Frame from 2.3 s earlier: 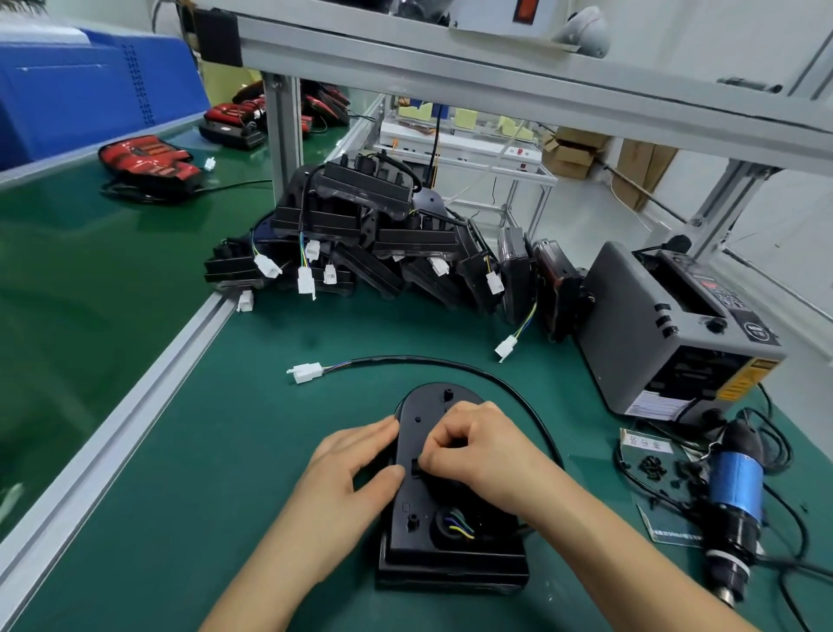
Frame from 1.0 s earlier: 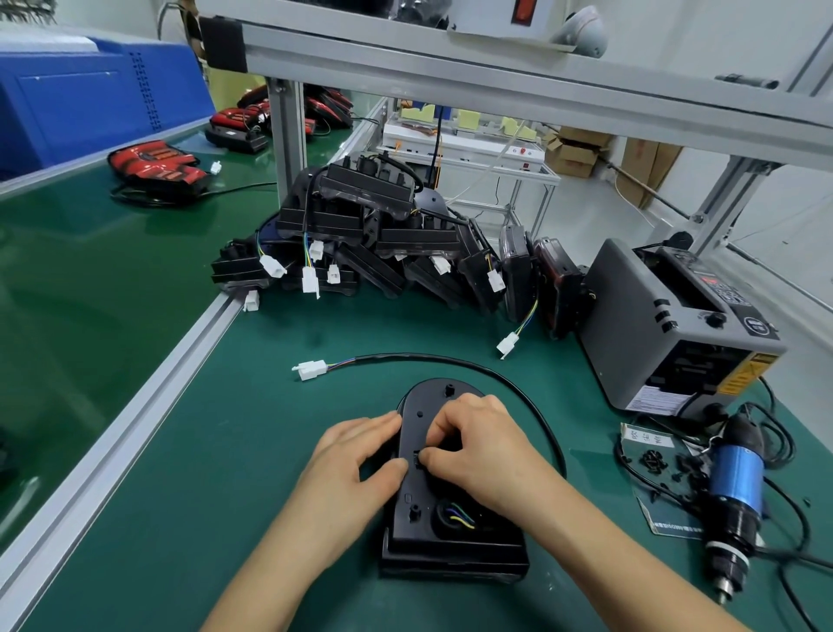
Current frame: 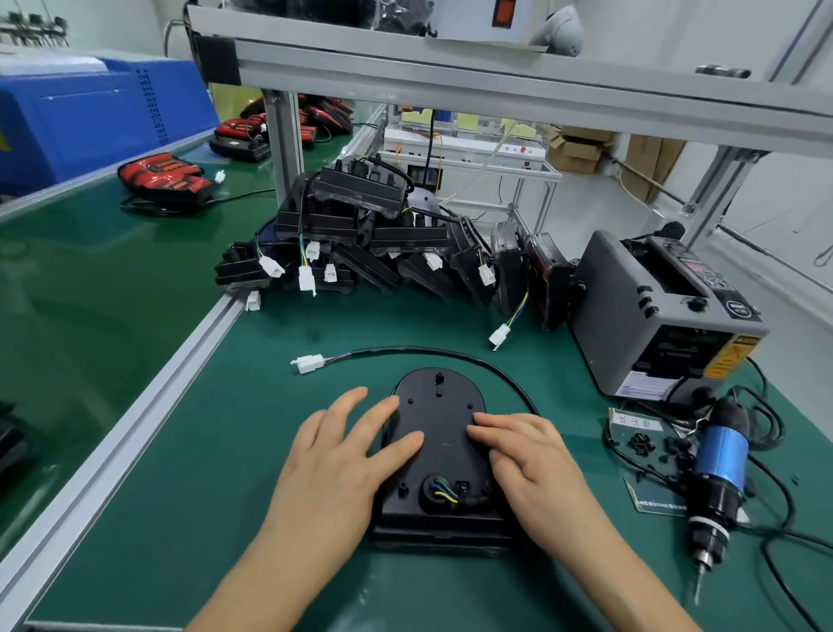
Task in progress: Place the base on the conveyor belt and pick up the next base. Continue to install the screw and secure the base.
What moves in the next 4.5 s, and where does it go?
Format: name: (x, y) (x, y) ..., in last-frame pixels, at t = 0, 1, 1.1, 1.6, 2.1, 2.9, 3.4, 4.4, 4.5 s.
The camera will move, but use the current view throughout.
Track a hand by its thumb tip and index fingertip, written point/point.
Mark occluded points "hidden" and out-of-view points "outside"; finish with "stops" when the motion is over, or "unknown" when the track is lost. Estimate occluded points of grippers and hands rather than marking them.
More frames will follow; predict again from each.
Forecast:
black plastic base with cable and white plug: (440, 459) (437, 458) (437, 458) (452, 456) (431, 437) (114, 315) (4, 329) outside outside
left hand: (331, 517)/(400, 452) (365, 429)/(351, 449) (367, 447)/(361, 481) (408, 472)/(421, 449) (387, 463)/(396, 442) (96, 357)/(60, 356) (7, 353)/outside outside outside
right hand: (491, 446)/(461, 427) (486, 450)/(484, 408) (486, 449)/(485, 405) (494, 454)/(474, 405) (468, 423)/(441, 380) (338, 413)/(329, 383) (363, 442)/(347, 421) (387, 440)/(375, 415) (392, 441)/(380, 416)

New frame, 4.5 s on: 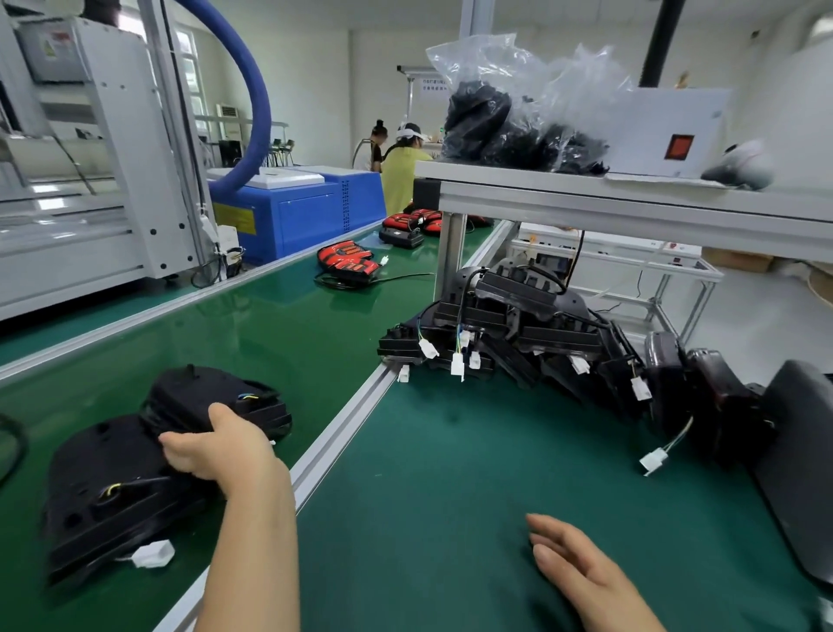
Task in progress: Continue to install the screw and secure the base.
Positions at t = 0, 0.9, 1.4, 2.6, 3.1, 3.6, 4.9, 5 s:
black plastic base with cable and white plug: (215, 403) (265, 416) stops
black plastic base with cable and white plug: (515, 292) (515, 292) (541, 295) (608, 579) (612, 589) (614, 598) (626, 608) (631, 610)
left hand: (208, 412)/(159, 439) (502, 299)/(528, 245) (517, 296)/(554, 255) outside/(649, 596) outside/(613, 582) outside/(615, 604) outside outside/(634, 621)
right hand: (531, 553)/(521, 522) (626, 571)/(615, 527) (623, 558)/(607, 522) (676, 574)/(690, 629) (664, 602)/outside outside/(653, 587) outside (821, 590)/(803, 587)

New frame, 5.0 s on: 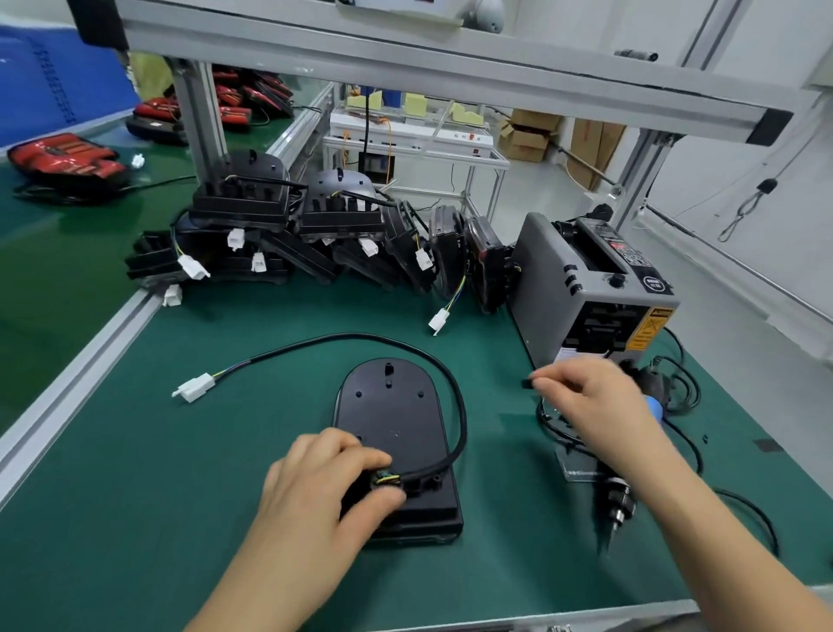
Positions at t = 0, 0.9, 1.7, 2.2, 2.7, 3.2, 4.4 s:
small black cable clamp: (527, 383) (415, 417) (427, 440) (417, 478) (411, 477) (418, 477) (413, 486)
left hand: (398, 494)/(403, 455) (410, 423)/(417, 417) (409, 448)/(414, 439) (405, 489)/(405, 483) (408, 486)/(406, 484) (415, 460)/(416, 480) (410, 465)/(409, 483)
right hand: (535, 378)/(525, 381) (424, 423)/(423, 425) (437, 441)/(441, 454) (422, 486)/(430, 497) (412, 475)/(417, 462) (419, 477)/(428, 473) (549, 405)/(546, 409)

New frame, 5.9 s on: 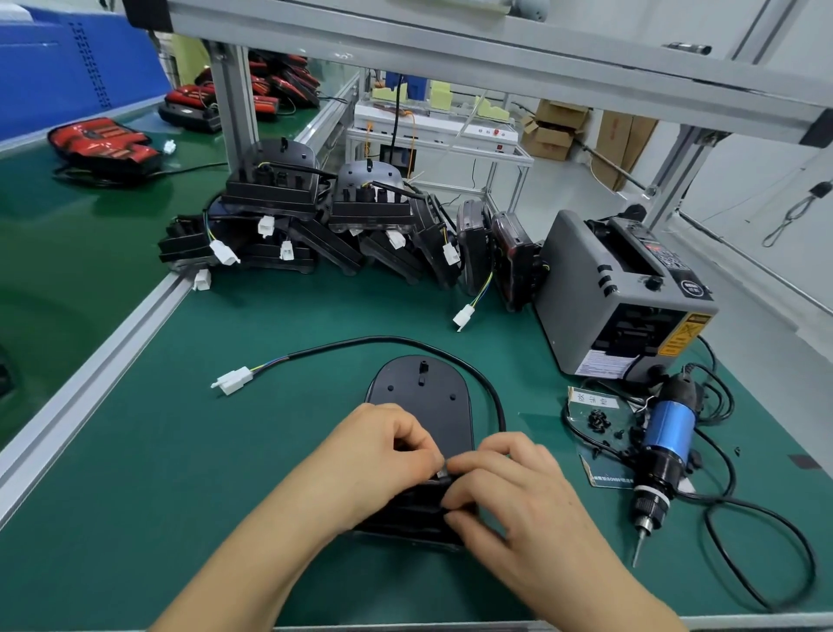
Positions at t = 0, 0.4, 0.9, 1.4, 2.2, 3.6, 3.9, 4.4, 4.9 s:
left hand: (438, 454)/(438, 473) (434, 495)/(460, 467) (441, 481)/(440, 488) (438, 482)/(445, 481) (428, 489)/(418, 457) (438, 492)/(422, 471) (435, 486)/(430, 480) (418, 489)/(419, 477) (420, 492)/(417, 481)
right hand: (451, 505)/(451, 506) (445, 513)/(444, 504) (450, 513)/(449, 511) (451, 511)/(449, 499) (441, 466)/(432, 461) (428, 468)/(436, 473) (428, 463)/(439, 476) (432, 478)/(445, 484) (432, 487)/(441, 485)

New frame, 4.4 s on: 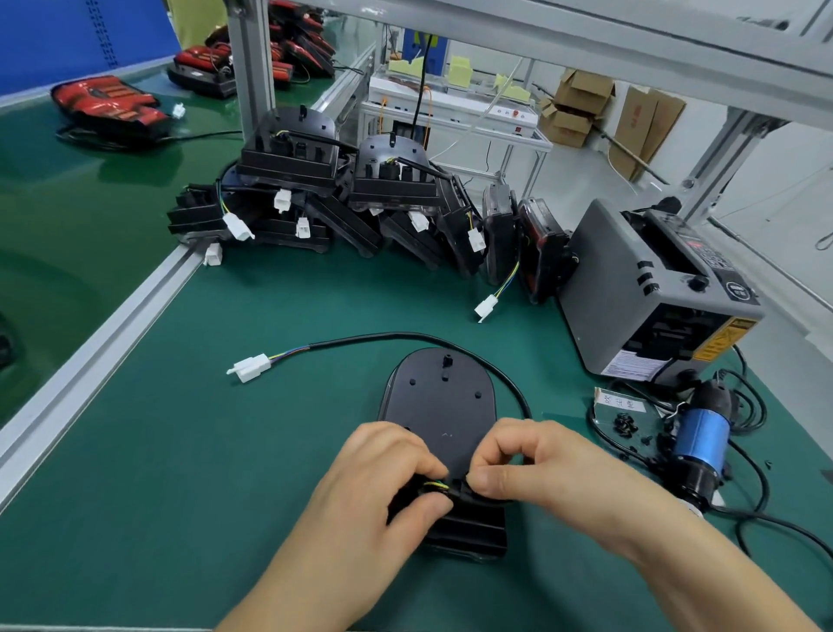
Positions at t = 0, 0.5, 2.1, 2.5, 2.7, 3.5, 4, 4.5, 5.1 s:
blue and black electric screwdriver: (699, 455) (699, 455) (699, 455) (699, 455) (699, 455) (703, 449) (769, 397) (686, 343) (607, 288)
left hand: (448, 496)/(446, 481) (448, 498)/(444, 486) (474, 552)/(493, 500) unknown
right hand: (460, 483)/(475, 491) (459, 492)/(471, 492) (453, 481)/(471, 478) (472, 450)/(489, 458) (668, 380)/(672, 396) (704, 404)/(713, 436) (820, 331)/(771, 349) (720, 273)/(677, 274) (611, 232)/(578, 243)

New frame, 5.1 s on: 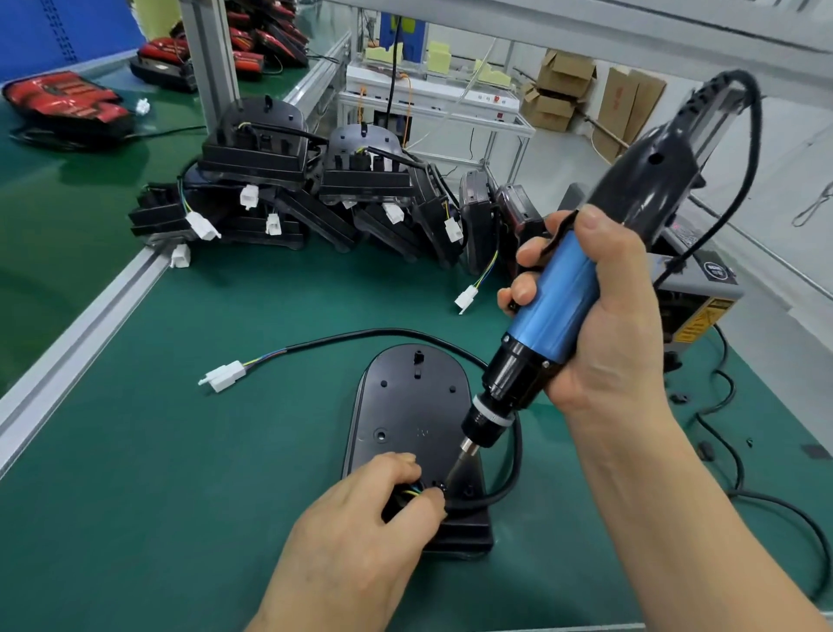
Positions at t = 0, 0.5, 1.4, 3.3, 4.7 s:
blue and black electric screwdriver: (573, 276) (553, 275) (531, 277) (685, 434) (680, 449)
left hand: (441, 512)/(456, 512) (441, 530)/(451, 495) (439, 517)/(451, 497) unknown
right hand: (574, 216)/(545, 230) (545, 210)/(523, 222) (511, 224)/(489, 231) (680, 376)/(686, 393) (672, 329)/(664, 334)

